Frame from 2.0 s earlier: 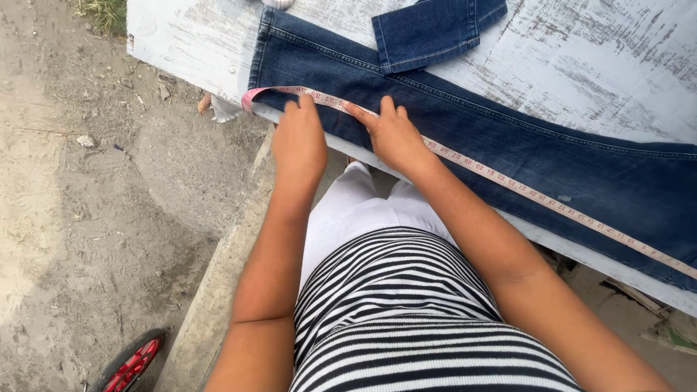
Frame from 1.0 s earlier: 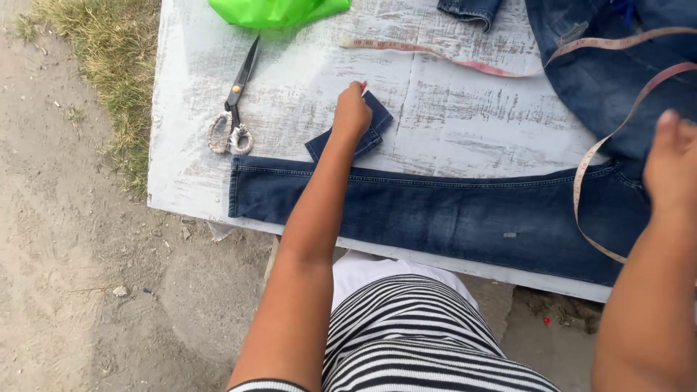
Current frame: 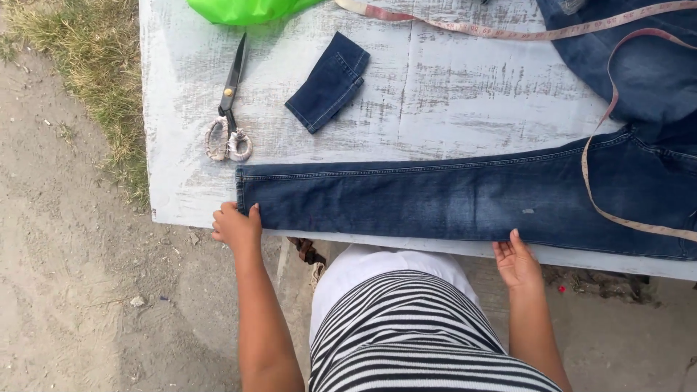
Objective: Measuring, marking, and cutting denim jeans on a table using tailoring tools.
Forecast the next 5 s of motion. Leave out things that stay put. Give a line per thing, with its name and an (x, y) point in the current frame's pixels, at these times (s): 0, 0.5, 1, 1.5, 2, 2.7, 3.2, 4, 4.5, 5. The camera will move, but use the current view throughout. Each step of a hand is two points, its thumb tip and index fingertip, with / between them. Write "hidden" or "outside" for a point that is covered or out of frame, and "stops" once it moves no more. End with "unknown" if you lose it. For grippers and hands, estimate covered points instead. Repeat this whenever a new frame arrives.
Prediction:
blue denim jeans: (512, 196) (539, 190) (556, 191) (550, 183) (636, 185) (589, 173) (559, 224) (556, 214) (541, 200) (537, 205)
left hand: (255, 205)/(237, 206) (242, 157)/(235, 174) (294, 141)/(283, 135) (283, 153)/(277, 130) (207, 134)/(198, 115) (316, 134)/(307, 112) (314, 195)/(302, 198) (320, 183)/(306, 185) (311, 175)/(300, 170) (417, 166)/(416, 156)
right hand: (514, 229)/(511, 234) (608, 214)/(608, 246) (575, 206)/(579, 234) (534, 220)/(542, 204) (680, 211)/(687, 199) (663, 212)/(668, 209) (553, 235)/(555, 234) (531, 184)/(558, 176) (430, 187)/(427, 165) (444, 229)/(443, 229)

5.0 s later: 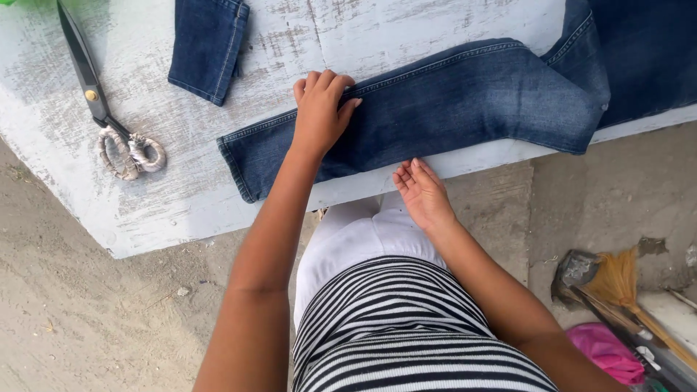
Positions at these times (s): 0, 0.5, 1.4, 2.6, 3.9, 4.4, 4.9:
blue denim jeans: (517, 96) (513, 98) (514, 104) (494, 104) (510, 104) stops
left hand: (357, 101)/(351, 88) (354, 87)/(351, 92) (341, 120)/(339, 106) (240, 168)/(224, 172) (113, 157)/(77, 152) (97, 334)/(32, 306) (248, 188)/(221, 163)
right hand: (413, 162)/(413, 162) (406, 154)/(417, 152) (393, 166)/(404, 173) (289, 157)/(277, 122) (300, 187)/(277, 144) stops

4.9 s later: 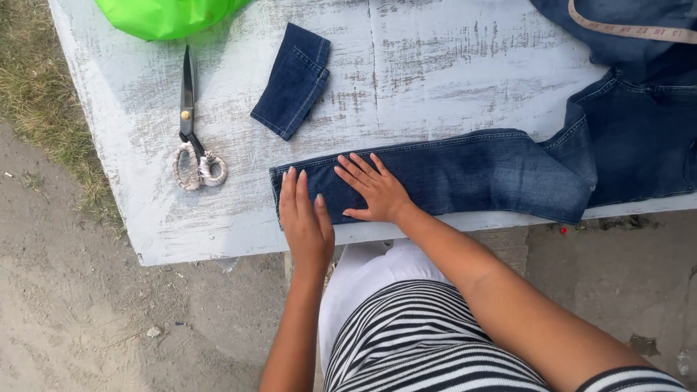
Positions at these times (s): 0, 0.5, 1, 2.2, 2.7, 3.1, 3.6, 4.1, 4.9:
cut-off denim cuff piece: (292, 82) (292, 82) (292, 82) (293, 85) (322, 61) stops
yellow ruler: hidden hidden outside outside outside outside outside (344, 167) (362, 214)
left hand: (321, 200)/(305, 175) (327, 207)/(296, 183) (343, 147)/(331, 128) (220, 173)/(194, 162) (219, 178)/(194, 171) (218, 171)/(199, 165) (246, 190)/(243, 180) (344, 233)/(346, 230) (365, 261)/(367, 258)
right hand: (344, 215)/(335, 171) (344, 215)/(336, 170) (676, 122)/outside (297, 56)/(307, 48) (366, 40)/(374, 28) (292, 42)/(280, 33) (323, 10)/(327, 1) (360, 243)/(355, 235) (362, 215)/(358, 178)

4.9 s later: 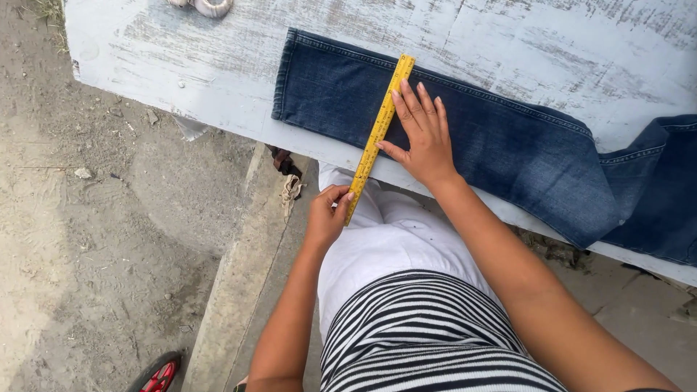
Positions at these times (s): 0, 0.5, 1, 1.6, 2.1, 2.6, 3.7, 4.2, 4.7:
red marking crayon: hidden hidden hidden hidden hidden hidden (381, 112) (362, 160) (413, 45)
left hand: (353, 193)/(355, 191) (351, 191)/(356, 190) (349, 189)/(348, 189) outside outside unknown
right hand: (375, 141)/(393, 92) (369, 139)/(391, 88) (369, 141)/(390, 88) (372, 142)/(394, 88) (371, 142)/(391, 90) (376, 141)/(396, 88) (374, 141)/(392, 89) (373, 140)/(394, 88) (377, 121)/(404, 121)

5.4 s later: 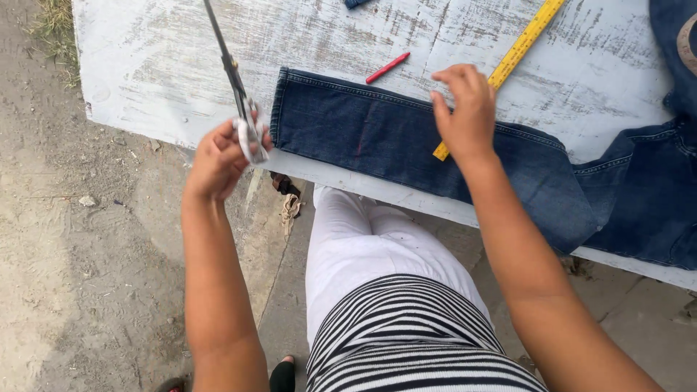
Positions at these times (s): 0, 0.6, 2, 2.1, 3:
tailor's scissors with wrapped handles: (234, 78) (336, 228) (346, 216) stops
left hand: (259, 145)/(262, 124) (336, 273)/(332, 270) (339, 256)/(337, 251) (340, 257)/(338, 250) (335, 244)/(340, 243)
right hand: (437, 90)/(438, 75) (376, 132)/(383, 98) (382, 122)/(403, 88) stops

